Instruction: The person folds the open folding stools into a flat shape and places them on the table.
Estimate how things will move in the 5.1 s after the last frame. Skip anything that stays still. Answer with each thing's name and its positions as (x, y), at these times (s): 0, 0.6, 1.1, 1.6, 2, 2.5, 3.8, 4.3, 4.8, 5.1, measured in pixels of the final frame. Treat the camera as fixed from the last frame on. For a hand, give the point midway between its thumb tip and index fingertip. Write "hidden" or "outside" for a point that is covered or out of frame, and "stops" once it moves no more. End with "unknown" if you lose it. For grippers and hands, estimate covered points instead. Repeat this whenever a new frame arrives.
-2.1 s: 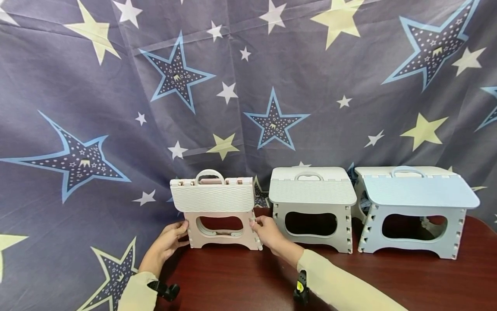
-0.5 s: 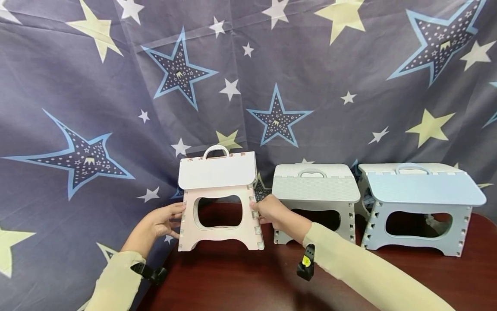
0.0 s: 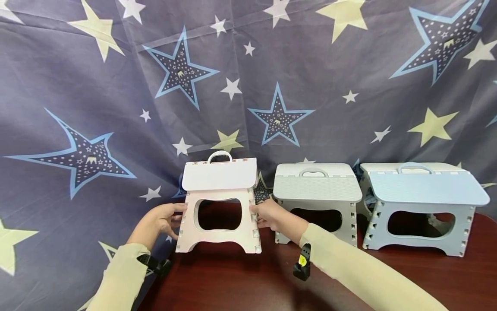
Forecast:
pink folding stool: (220, 196) (222, 200) (223, 205) (224, 212) (225, 215) (225, 218) (225, 223) stops
left hand: (185, 206) (186, 213) (187, 221) (186, 228) stops
right hand: (244, 209) (243, 216) (243, 223) (243, 227) (243, 230) (245, 234) (242, 234) (241, 234) (243, 229) (245, 217)

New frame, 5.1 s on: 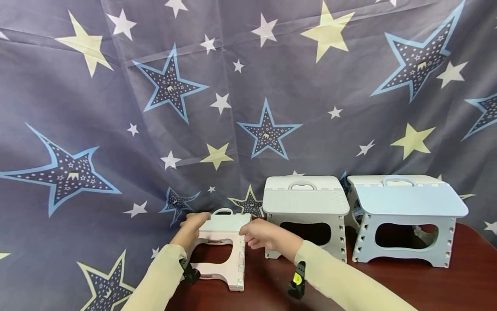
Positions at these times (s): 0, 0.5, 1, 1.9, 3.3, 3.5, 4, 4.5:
left hand: (195, 217) (238, 190) (257, 198) (258, 217) (262, 220) (260, 221) stops
right hand: (235, 231) (280, 186) (331, 185) (334, 213) (331, 227) (329, 227) stops

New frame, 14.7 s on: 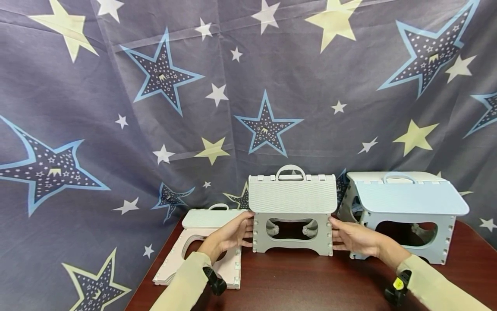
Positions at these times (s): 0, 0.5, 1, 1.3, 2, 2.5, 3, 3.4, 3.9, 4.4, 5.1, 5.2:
grey-green folding stool: (293, 213) (293, 212) (292, 211) (292, 210) (292, 208) (292, 206) (292, 205) stops
left hand: (252, 219) (250, 217) (249, 217) (250, 217) (250, 214) (251, 213) (251, 211) (251, 210) (251, 209) (249, 208) (248, 204) (248, 204)
right hand: (318, 221) (318, 220) (319, 219) (319, 218) (318, 217) (318, 215) (318, 213) (318, 212) (318, 211) (317, 210) (318, 206) (318, 205)

